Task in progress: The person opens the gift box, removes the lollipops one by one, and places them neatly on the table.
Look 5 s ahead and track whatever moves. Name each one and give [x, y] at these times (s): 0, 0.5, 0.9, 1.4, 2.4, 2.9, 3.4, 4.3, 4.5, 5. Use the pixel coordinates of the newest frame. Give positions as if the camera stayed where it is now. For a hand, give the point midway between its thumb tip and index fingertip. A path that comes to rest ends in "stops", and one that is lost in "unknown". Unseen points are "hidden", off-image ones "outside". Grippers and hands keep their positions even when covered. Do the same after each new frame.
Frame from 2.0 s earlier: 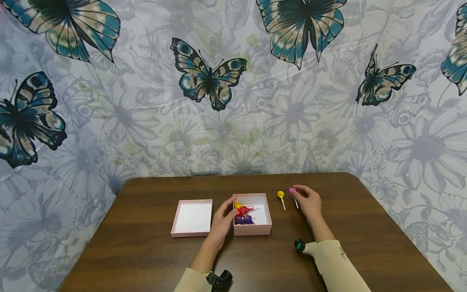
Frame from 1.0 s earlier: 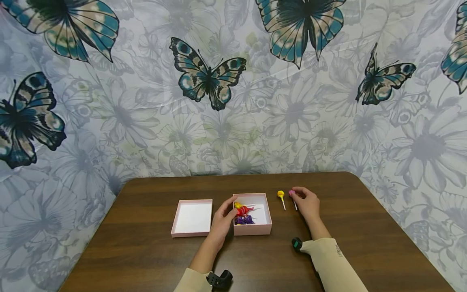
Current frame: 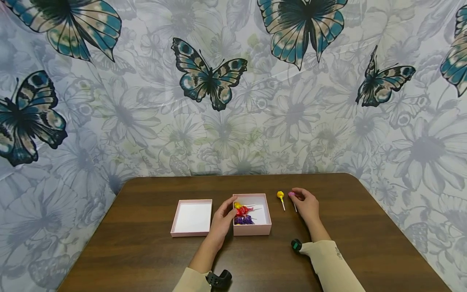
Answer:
right hand: [292, 193] [292, 192] [294, 191] [287, 186] [263, 192] [253, 199] [247, 208] [246, 218] stops

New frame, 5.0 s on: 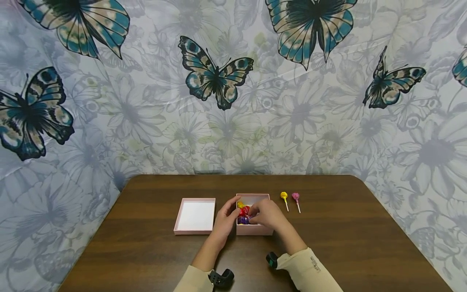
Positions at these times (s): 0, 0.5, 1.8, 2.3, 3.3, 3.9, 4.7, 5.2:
purple lollipop: [249, 218] [249, 217] [252, 205] [254, 202] [283, 186] [302, 181] [312, 188] [311, 193]
right hand: [249, 221] [249, 219] [250, 203] [254, 200] [286, 183] [307, 177] [316, 183] [314, 189]

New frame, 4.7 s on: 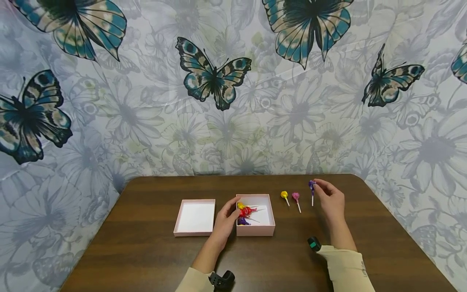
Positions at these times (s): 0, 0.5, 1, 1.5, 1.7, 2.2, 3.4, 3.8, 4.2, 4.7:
purple lollipop: [312, 187] [311, 192] [309, 197] stops
right hand: [316, 183] [314, 188] [312, 192] [311, 194] [311, 194] [311, 194] [312, 199] [313, 198] [314, 195] [310, 183]

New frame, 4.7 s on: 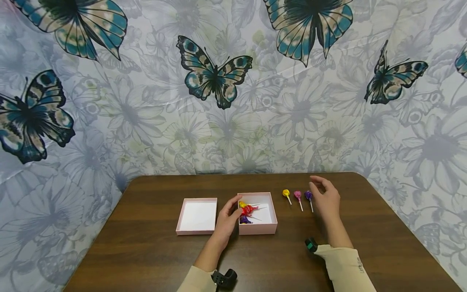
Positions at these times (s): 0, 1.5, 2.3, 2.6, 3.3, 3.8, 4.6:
right hand: [312, 181] [261, 194] [245, 210] [245, 215] [245, 219] stops

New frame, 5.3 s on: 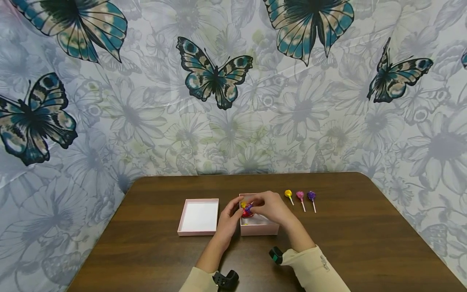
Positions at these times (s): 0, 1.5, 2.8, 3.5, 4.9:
purple lollipop: [250, 208] [288, 184] [327, 180] [328, 189] [326, 197]
right hand: [249, 208] [289, 182] [331, 178] [332, 186] [330, 194]

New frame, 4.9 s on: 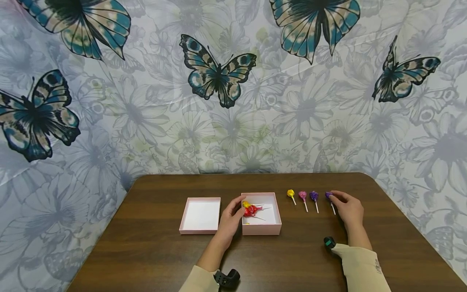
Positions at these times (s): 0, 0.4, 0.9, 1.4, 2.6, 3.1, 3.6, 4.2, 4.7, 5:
right hand: [334, 195] [332, 194] [332, 195] [332, 196] [336, 193] [334, 183] [324, 175] [304, 174] [278, 179] [266, 187]

